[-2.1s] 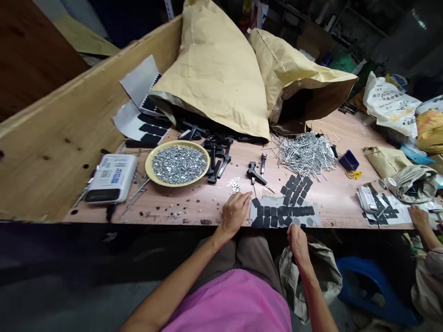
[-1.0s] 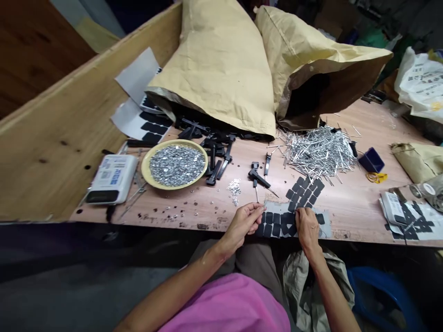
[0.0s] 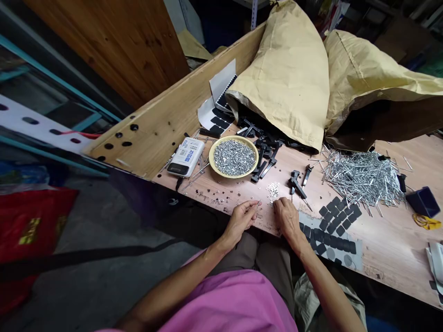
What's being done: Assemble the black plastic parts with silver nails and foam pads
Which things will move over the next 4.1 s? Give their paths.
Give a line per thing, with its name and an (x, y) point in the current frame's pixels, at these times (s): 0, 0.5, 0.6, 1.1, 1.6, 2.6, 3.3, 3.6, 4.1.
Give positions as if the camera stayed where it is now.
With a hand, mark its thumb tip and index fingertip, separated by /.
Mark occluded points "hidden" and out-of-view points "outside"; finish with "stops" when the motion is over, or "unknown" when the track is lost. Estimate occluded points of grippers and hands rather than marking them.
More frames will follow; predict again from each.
black plastic part with nail: (253, 211) (254, 214) (255, 214) (269, 216) (275, 221) (282, 233) (287, 234) (291, 231) (289, 266)
left hand: (261, 205)/(261, 204) (264, 207)/(262, 207) (265, 208)/(263, 208) (277, 213)/(278, 209) (281, 219)/(283, 213) (289, 236)/(293, 236) (289, 234)/(296, 234) (294, 229)/(297, 231) (300, 246)/(296, 248)
right hand: (278, 204)/(274, 207) (274, 208)/(271, 212) (274, 206)/(270, 211) (280, 205)/(277, 210) (286, 215)/(283, 217) (296, 235)/(290, 235) (297, 231)/(292, 237) (303, 219)/(300, 240) (292, 254)/(281, 258)

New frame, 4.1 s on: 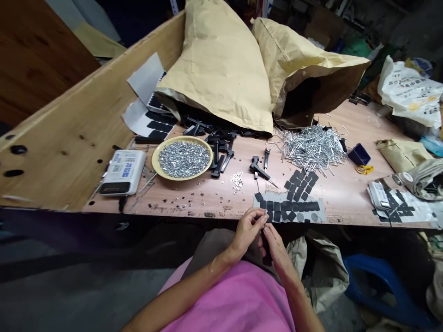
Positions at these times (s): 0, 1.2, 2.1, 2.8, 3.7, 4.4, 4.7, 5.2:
black plastic part with nail: (264, 236) (275, 231) (267, 234) (298, 237) hidden hidden hidden hidden
black plastic part with nail: (261, 172) (261, 172) (261, 172) (261, 172) (219, 187) (239, 201) (242, 203) (246, 204)
left hand: (268, 215)/(267, 220) (242, 198)/(246, 193) (241, 197)/(246, 193) (260, 187)/(265, 181) (225, 181)/(227, 182) (245, 196)/(249, 195) (246, 198)/(251, 196) (251, 199)/(256, 197)
right hand: (264, 226)/(256, 233) (281, 230)/(276, 235) (267, 231)/(264, 242) (294, 239)/(291, 249) (247, 192)/(244, 194) (248, 191)/(253, 189) (251, 193)/(256, 191) (255, 200)/(248, 199)

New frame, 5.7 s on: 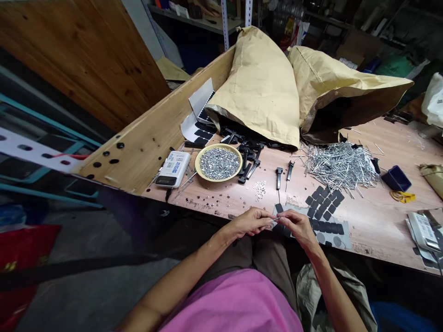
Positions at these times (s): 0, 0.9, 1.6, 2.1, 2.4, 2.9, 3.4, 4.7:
black plastic part with nail: (267, 222) (273, 222) (283, 248) (290, 249) (298, 247) (291, 244) (278, 248) hidden
black plastic part with nail: (279, 176) (279, 176) (279, 176) (279, 176) (279, 176) (279, 176) (279, 176) (290, 194)
left hand: (278, 221)/(280, 222) (277, 221)/(283, 224) (290, 227)/(288, 229) (290, 236)/(292, 238) (267, 209)/(272, 206) (255, 200)/(259, 196) (263, 202)/(266, 198) (303, 215)/(308, 220)
right hand: (279, 218)/(276, 217) (281, 210)/(285, 226) (284, 238)/(276, 234) (292, 246)/(284, 251) (301, 249)/(295, 255) (293, 245)/(290, 255) (277, 247)/(273, 256) (339, 287)/(344, 290)

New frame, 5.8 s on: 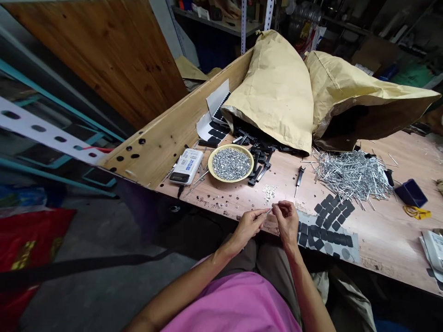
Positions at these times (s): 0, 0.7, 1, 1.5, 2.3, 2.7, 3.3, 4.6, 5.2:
black plastic part with nail: (263, 216) (270, 218) (273, 224) (276, 232) (283, 222) (284, 221) (284, 222) (290, 235) (296, 233)
left hand: (269, 214)/(271, 208) (276, 217)/(278, 210) (280, 224)/(283, 219) (283, 233)/(284, 235) (289, 222)/(291, 219) (293, 221)/(294, 218) (291, 221)/(294, 218) (295, 237)/(296, 235) (299, 234)/(303, 233)
right hand: (274, 206)/(278, 204) (280, 215)/(279, 213) (284, 219)/(281, 218) (286, 229)/(285, 231) (294, 213)/(290, 219) (296, 214)/(288, 214) (295, 216)/(289, 215) (301, 236)/(292, 234) (308, 233)/(302, 227)

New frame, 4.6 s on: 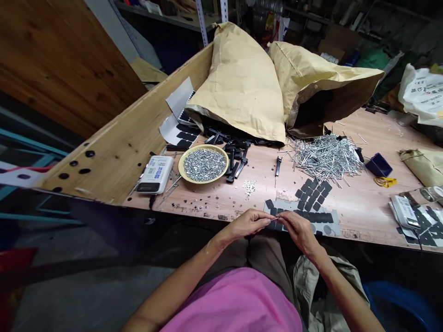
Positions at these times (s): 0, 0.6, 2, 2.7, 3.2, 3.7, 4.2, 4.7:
black plastic part with nail: (269, 220) (275, 217) (279, 219) (283, 217) (286, 217) (285, 218) (288, 219) (286, 215)
left hand: (273, 221)/(278, 220) (278, 218)/(284, 216) (286, 221)/(288, 216) (287, 218)/(292, 219) (288, 218)/(294, 218) (288, 219)/(295, 217) (289, 220)/(295, 219) (286, 216)/(290, 216)
right hand: (280, 219)/(272, 219) (286, 215)/(280, 211) (290, 220)/(284, 215) (296, 218)/(287, 214) (297, 216)/(289, 214) (298, 216)/(291, 217) (298, 218)/(293, 221) (296, 210)/(291, 221)

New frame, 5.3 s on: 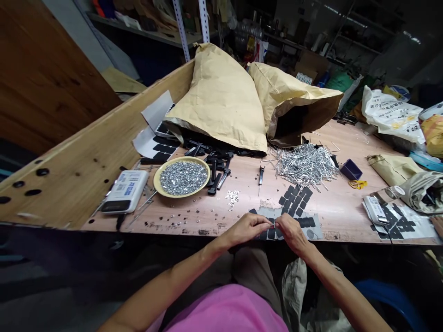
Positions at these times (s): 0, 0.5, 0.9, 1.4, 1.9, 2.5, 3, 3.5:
black plastic part with nail: (267, 224) (265, 216) (253, 204) (212, 208) (216, 205) (231, 204) (237, 212) (240, 215)
left hand: (272, 224)/(273, 230) (267, 217)/(274, 213) (258, 203)/(262, 201) (220, 201)/(223, 199) (221, 199)/(228, 198) (234, 200)/(242, 199) (240, 210)/(248, 211) (244, 215)/(251, 215)
right hand: (277, 222)/(274, 228) (273, 208)/(275, 215) (274, 196)/(268, 201) (245, 191)/(241, 191) (245, 186)/(240, 188) (241, 197)/(244, 195) (245, 206)/(243, 209) (250, 212)/(246, 213)

